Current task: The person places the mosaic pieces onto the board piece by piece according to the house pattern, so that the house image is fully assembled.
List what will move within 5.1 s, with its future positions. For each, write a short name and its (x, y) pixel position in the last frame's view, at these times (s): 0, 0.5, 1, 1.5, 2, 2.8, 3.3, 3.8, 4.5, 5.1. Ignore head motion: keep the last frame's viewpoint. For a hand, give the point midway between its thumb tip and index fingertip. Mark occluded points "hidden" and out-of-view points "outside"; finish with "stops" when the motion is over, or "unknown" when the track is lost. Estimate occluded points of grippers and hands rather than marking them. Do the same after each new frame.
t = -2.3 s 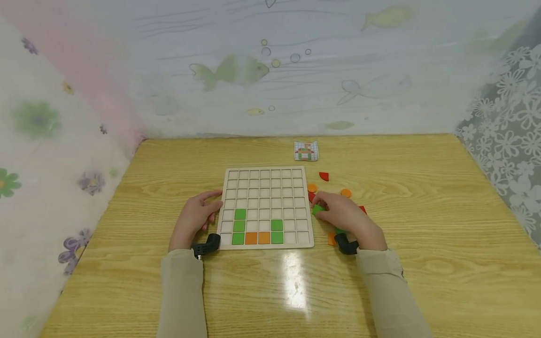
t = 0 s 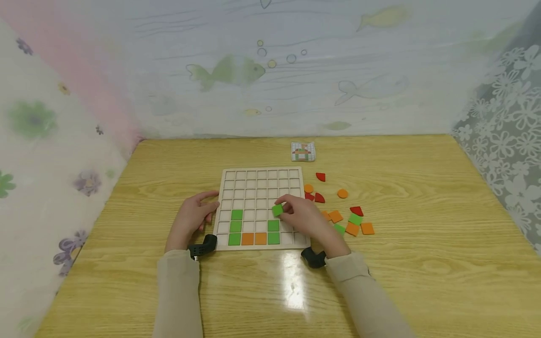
right hand: (274, 211) (273, 212) (272, 214) (272, 214) (271, 217) (274, 216) (290, 207) (305, 200) (317, 214) (320, 218)

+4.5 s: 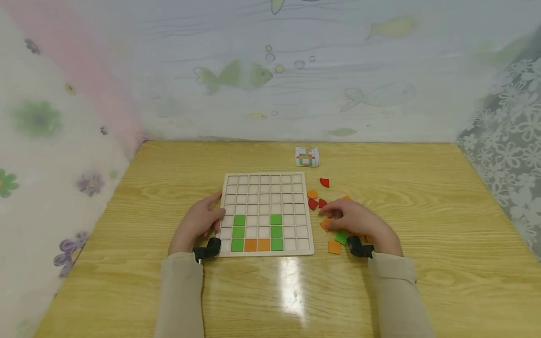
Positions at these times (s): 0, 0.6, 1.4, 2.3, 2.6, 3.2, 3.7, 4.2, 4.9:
orange square tile: (325, 224) (326, 223) (324, 221) (317, 214) (307, 212) (296, 208) (274, 203) (258, 201) (246, 206)
right hand: (320, 220) (324, 224) (318, 223) (311, 215) (303, 212) (293, 208) (271, 203) (256, 201) (246, 205)

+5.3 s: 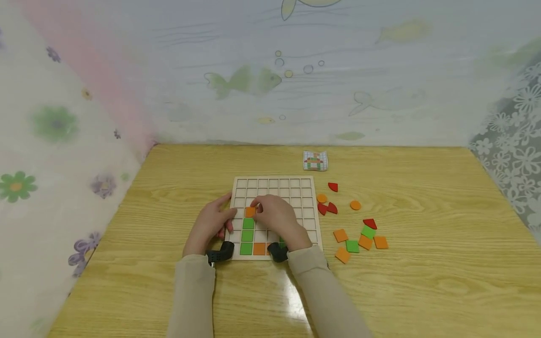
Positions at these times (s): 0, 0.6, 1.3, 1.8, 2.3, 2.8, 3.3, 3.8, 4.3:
orange square tile: (250, 212) (249, 213) (243, 198) stops
orange square tile: (340, 235) (340, 235) (340, 235) (340, 235) (340, 235) (340, 235) (340, 235) (340, 235) (332, 223)
left hand: (233, 201) (233, 200) (233, 201) (233, 201) (232, 199) (231, 199) (231, 200) (232, 185) (233, 186)
right hand: (250, 212) (251, 210) (263, 210) (284, 210) (301, 212) (319, 217) (330, 216) (330, 213) (330, 221)

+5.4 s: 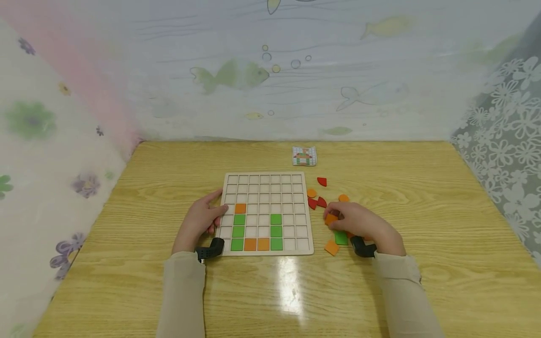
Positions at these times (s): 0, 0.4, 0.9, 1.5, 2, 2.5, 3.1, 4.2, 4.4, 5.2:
orange square tile: (330, 220) (329, 211) (322, 207) (314, 205) (306, 205) (290, 206) (278, 207) (263, 201) (261, 200) (254, 206)
right hand: (325, 223) (322, 212) (315, 210) (308, 207) (304, 206) (286, 206) (275, 206) (260, 200) (259, 199) (252, 206)

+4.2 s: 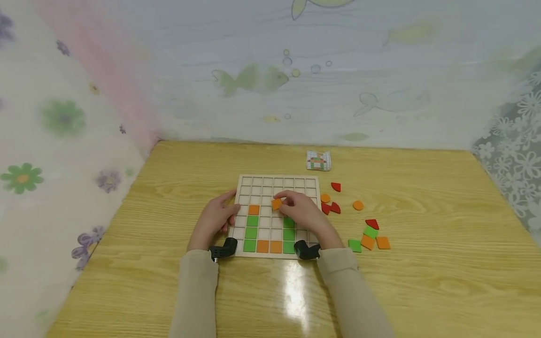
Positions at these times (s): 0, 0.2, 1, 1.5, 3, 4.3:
orange square tile: (276, 204) (275, 203) (267, 208) stops
right hand: (274, 203) (273, 201) (266, 208) (266, 209) (279, 214) (328, 226)

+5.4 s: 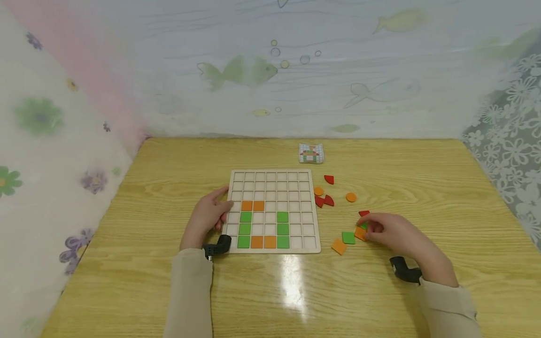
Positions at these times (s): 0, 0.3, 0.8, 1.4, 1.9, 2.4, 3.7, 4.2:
orange square tile: (361, 234) (360, 233) (358, 232) (356, 228) (353, 221) (336, 214) (292, 208) (286, 204)
right hand: (358, 231) (357, 233) (356, 233) (354, 231) (351, 222) (333, 215) (290, 205) (284, 204)

